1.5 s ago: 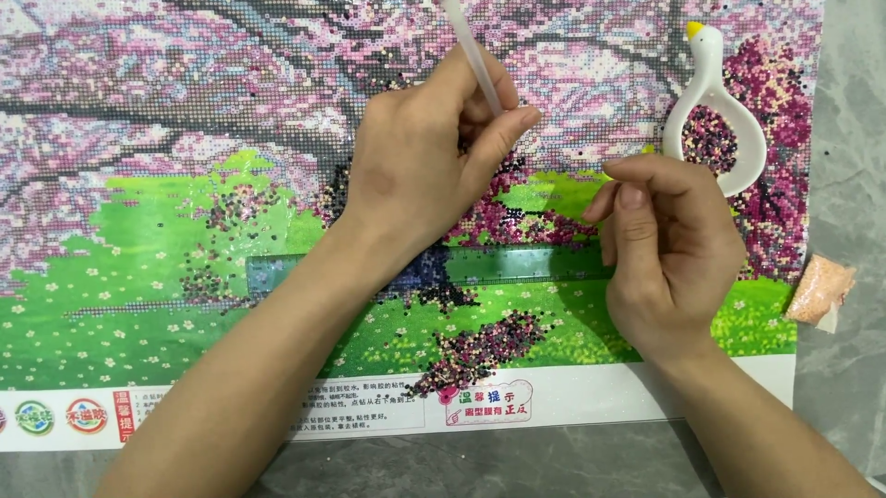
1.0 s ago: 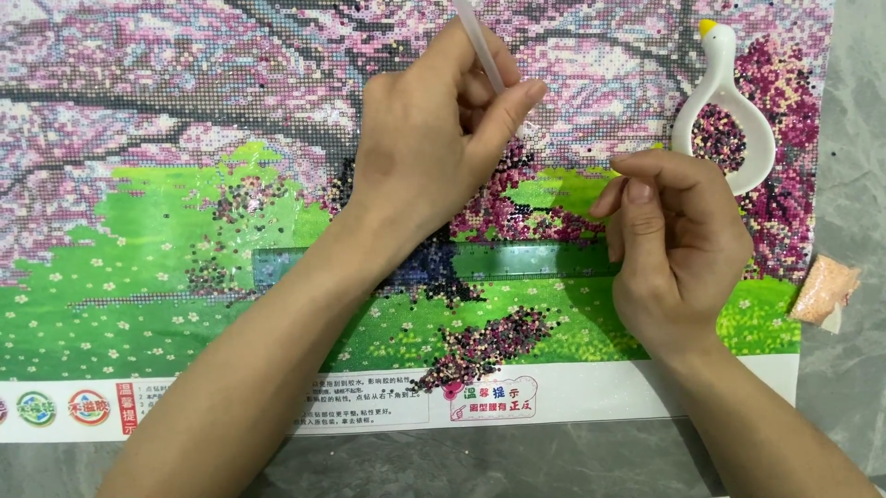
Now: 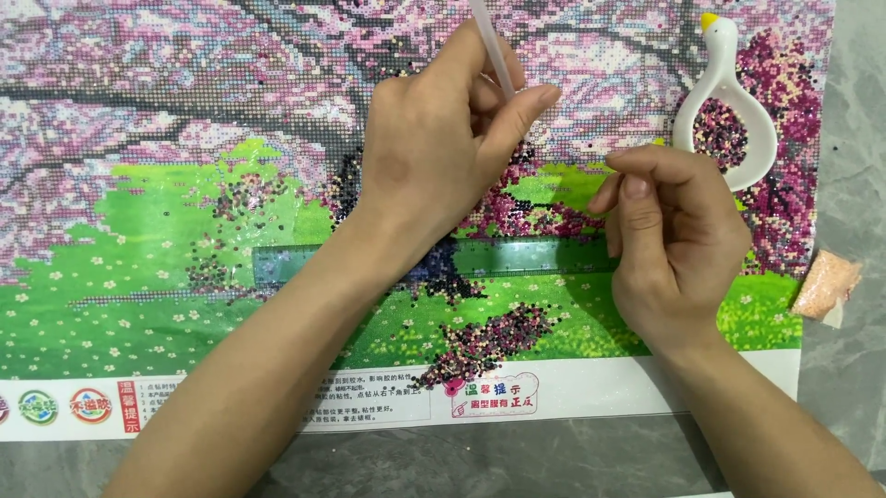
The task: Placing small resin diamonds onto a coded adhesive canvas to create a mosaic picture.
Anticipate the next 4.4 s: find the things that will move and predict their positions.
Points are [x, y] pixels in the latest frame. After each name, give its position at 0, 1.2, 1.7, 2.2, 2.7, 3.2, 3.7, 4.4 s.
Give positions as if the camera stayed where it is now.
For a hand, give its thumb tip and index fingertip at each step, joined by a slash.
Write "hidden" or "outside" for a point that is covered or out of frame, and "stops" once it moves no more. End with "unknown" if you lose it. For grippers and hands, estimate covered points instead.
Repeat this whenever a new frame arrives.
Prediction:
translucent white diamond painting pen: [497, 58] [499, 67] [462, 258] [451, 310] [470, 310] [436, 305] [439, 301] [484, 280]
left hand: [550, 96]/[513, 79] [558, 103]/[519, 89] [591, 294]/[551, 264] [586, 344]/[556, 322] [583, 337]/[561, 315] [568, 334]/[533, 308] [566, 338]/[541, 309] [576, 325]/[544, 299]
right hand: [638, 176]/[621, 163] [637, 176]/[614, 165] [606, 285]/[595, 264] [607, 297]/[605, 270] [601, 288]/[599, 261] [594, 293]/[587, 268] [596, 282]/[589, 257] [611, 248]/[604, 218]

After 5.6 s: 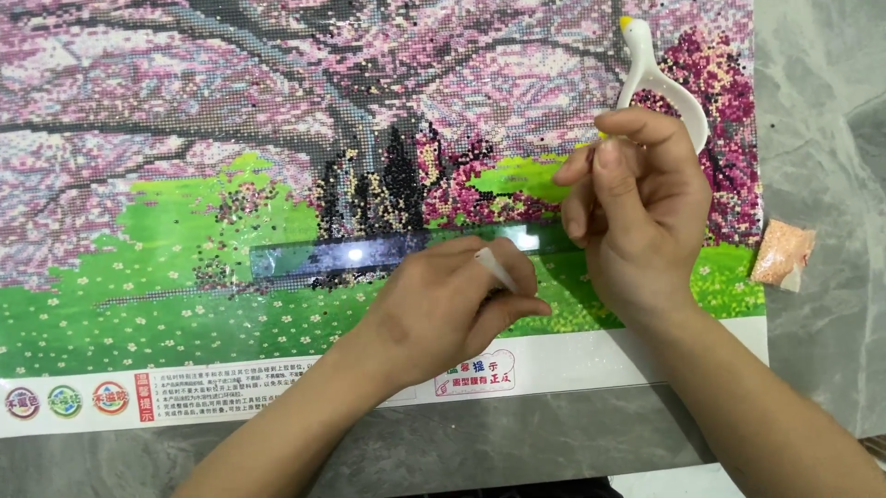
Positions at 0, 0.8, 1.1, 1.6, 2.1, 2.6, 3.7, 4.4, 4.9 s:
translucent white diamond painting pen: [498, 273] [507, 267] [504, 262] [503, 260] [507, 262] [497, 253] [401, 119] [438, 135] [447, 140]
left hand: [548, 309]/[525, 289] [552, 304]/[523, 287] [545, 301]/[518, 285] [545, 302]/[516, 289] [545, 305]/[520, 288] [544, 299]/[510, 284] [475, 146]/[443, 141] [492, 142]/[477, 134] [493, 145]/[481, 140]
right hand: [608, 150]/[605, 132] [597, 151]/[592, 133] [592, 151]/[588, 134] [590, 153]/[586, 135] [585, 153]/[581, 136] [585, 153]/[581, 136] [551, 170]/[544, 157] [562, 146]/[554, 144] [551, 150]/[522, 161]

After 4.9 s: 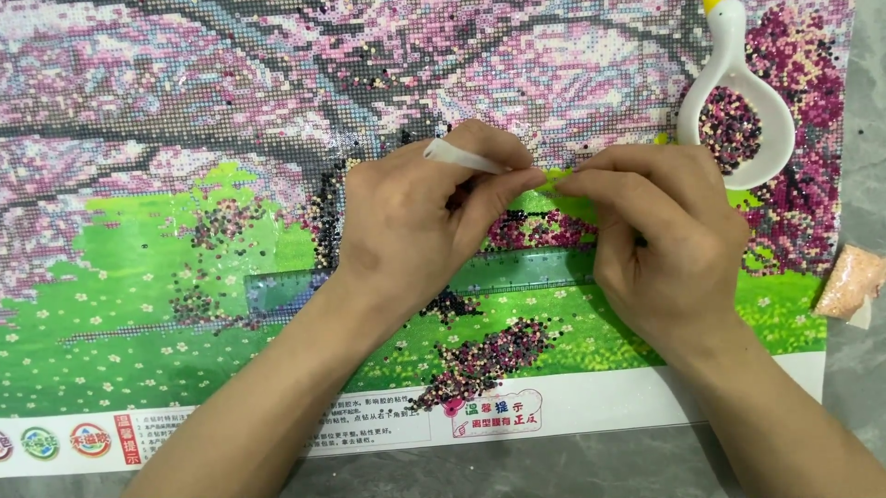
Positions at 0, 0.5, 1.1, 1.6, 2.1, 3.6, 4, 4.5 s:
translucent white diamond painting pen: [476, 162] [486, 163] [443, 131] [442, 128] [404, 178] [403, 298] [388, 271] [386, 276]
left hand: [537, 171]/[521, 163] [537, 173]/[520, 161] [520, 147]/[505, 146] [523, 153]/[506, 153] [534, 193]/[514, 189] [508, 318]/[489, 302] [473, 305]/[449, 287] [476, 308]/[451, 290]
right hand: [603, 169]/[566, 183] [598, 171]/[555, 169] [603, 177]/[528, 169] [601, 181]/[529, 175] [599, 197]/[530, 184] [528, 324]/[535, 205] [526, 325]/[528, 214] [536, 320]/[521, 233]

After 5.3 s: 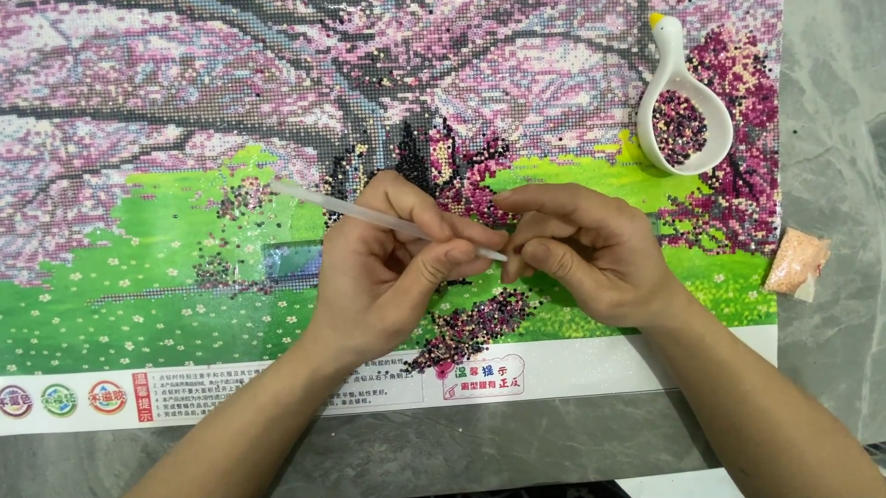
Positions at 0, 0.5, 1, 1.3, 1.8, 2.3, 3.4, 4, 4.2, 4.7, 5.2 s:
translucent white diamond painting pen: [392, 223] [407, 257] [488, 297] [499, 283] [496, 280] [469, 247] [493, 261] [464, 240] [500, 260] [511, 275] [514, 275]
left hand: [469, 249]/[448, 235] [499, 281]/[475, 261] [543, 317]/[529, 306] [546, 315]/[533, 298] [542, 311]/[532, 300] [534, 298]/[517, 288] [543, 300]/[533, 276] [526, 283]/[514, 261] [538, 293]/[529, 268] [544, 296]/[536, 281] [546, 295]/[535, 281]
right hand: [530, 247]/[501, 200] [532, 222]/[511, 169] [555, 190]/[522, 141] [551, 194]/[519, 147] [550, 195]/[514, 150] [546, 197]/[514, 150] [546, 190]/[513, 149] stops

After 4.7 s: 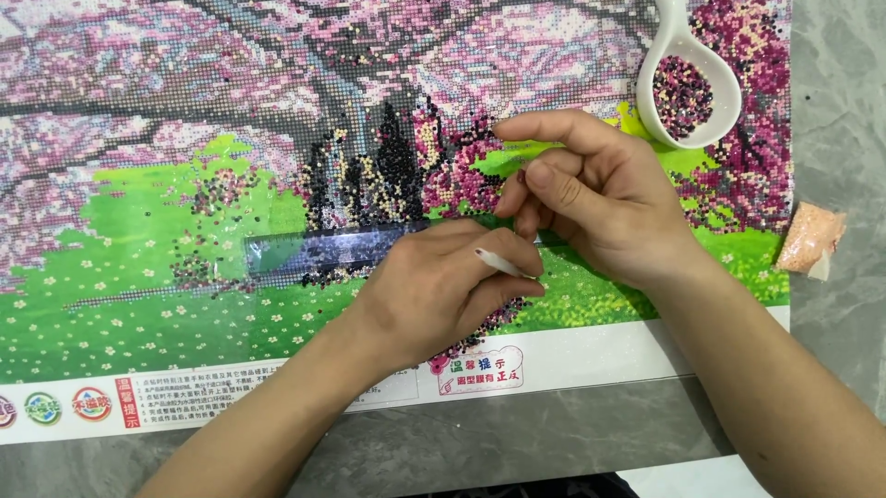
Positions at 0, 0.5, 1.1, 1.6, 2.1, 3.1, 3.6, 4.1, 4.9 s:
translucent white diamond painting pen: [504, 264] [508, 265] [483, 242] [333, 154] [331, 133] [449, 95] [460, 113] [478, 133] [488, 153]
left hand: [539, 286]/[531, 270] [542, 284]/[530, 270] [539, 283]/[527, 263] [442, 190]/[421, 173] [429, 149]/[405, 146] [522, 128]/[506, 125] [534, 143]/[515, 142] [533, 166]/[518, 158] [555, 191]/[539, 170]
right hand: [534, 172]/[499, 129] [534, 172]/[501, 128] [535, 172]/[499, 129] [533, 179]/[501, 133] [617, 109]/[608, 85] [652, 83]/[649, 67] [646, 84]/[640, 71] [616, 99]/[609, 82] [619, 97]/[610, 82]

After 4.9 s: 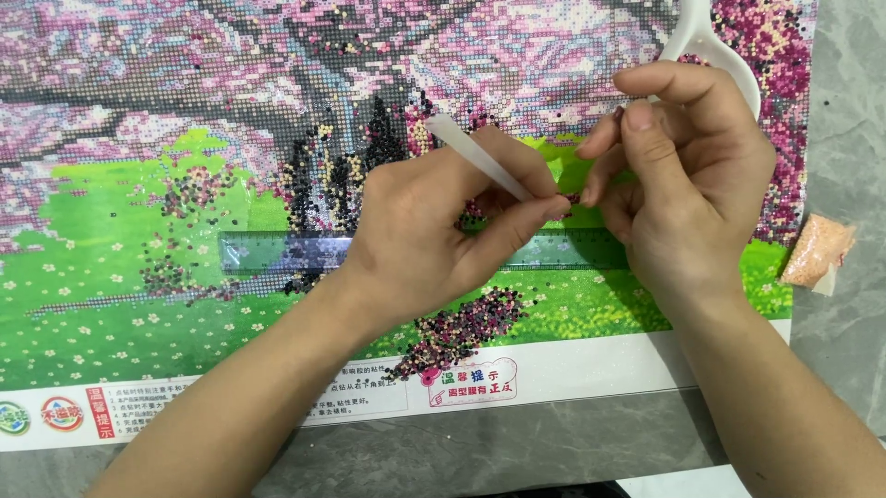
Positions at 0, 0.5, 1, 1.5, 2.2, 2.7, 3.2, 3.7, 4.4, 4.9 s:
translucent white diamond painting pen: [487, 165] [513, 170] [350, 22] [402, 40] [404, 34] [409, 39] [393, 100] [424, 154] [429, 171] [559, 294]
left hand: [560, 209]/[543, 186] [573, 208]/[557, 196] [422, 36]/[396, 26] [473, 90]/[450, 79] [469, 83]/[446, 70] [479, 94]/[452, 91] [525, 148]/[509, 134] [542, 180]/[535, 158] [566, 203]/[546, 190] [565, 347]/[556, 330]
right hand: [633, 103]/[624, 85] [649, 94]/[645, 77] [623, 113]/[614, 95] [610, 116]/[595, 102] [604, 120]/[594, 102] [605, 117]/[592, 101] [583, 166]/[564, 139] [581, 176]/[565, 137] [594, 150]/[573, 106] [605, 127]/[587, 89]

